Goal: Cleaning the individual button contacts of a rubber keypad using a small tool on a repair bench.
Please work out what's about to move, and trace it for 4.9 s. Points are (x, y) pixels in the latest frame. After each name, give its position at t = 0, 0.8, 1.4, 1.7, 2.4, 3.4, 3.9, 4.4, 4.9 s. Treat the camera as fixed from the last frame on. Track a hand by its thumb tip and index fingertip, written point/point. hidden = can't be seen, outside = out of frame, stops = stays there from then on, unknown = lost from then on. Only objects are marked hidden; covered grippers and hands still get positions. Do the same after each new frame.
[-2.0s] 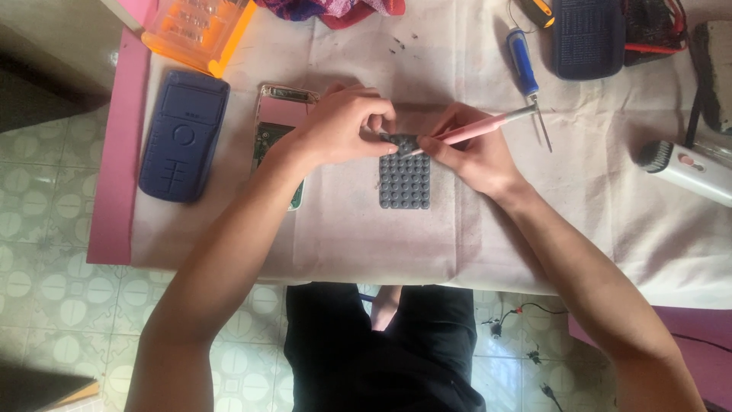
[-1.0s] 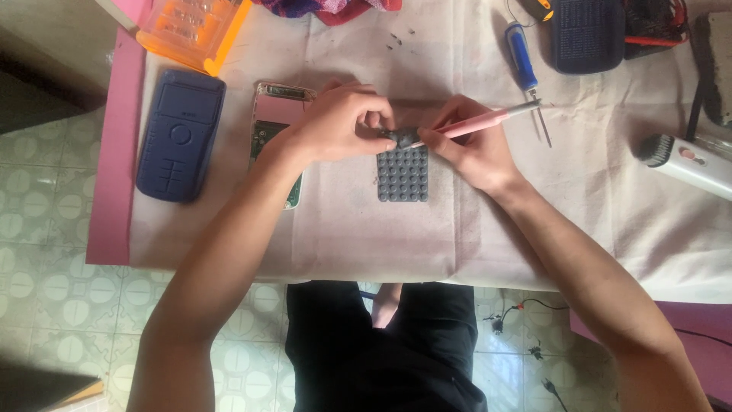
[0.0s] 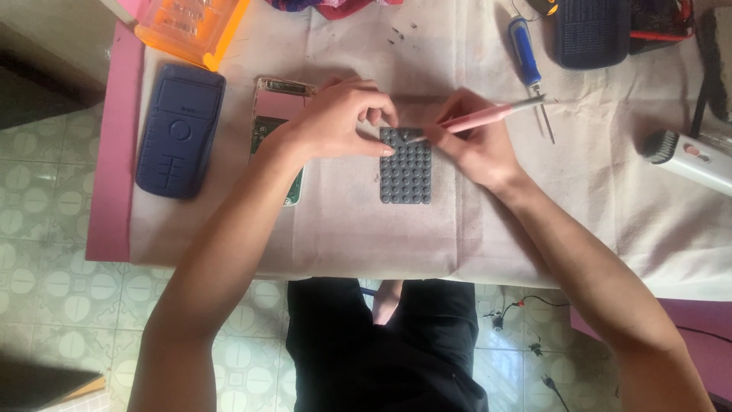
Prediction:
left hand: (389, 155)/(387, 131) (391, 154)/(388, 132) (390, 154)/(389, 133) (390, 155)/(388, 133) (389, 155)/(386, 136) (392, 172)/(406, 141) stops

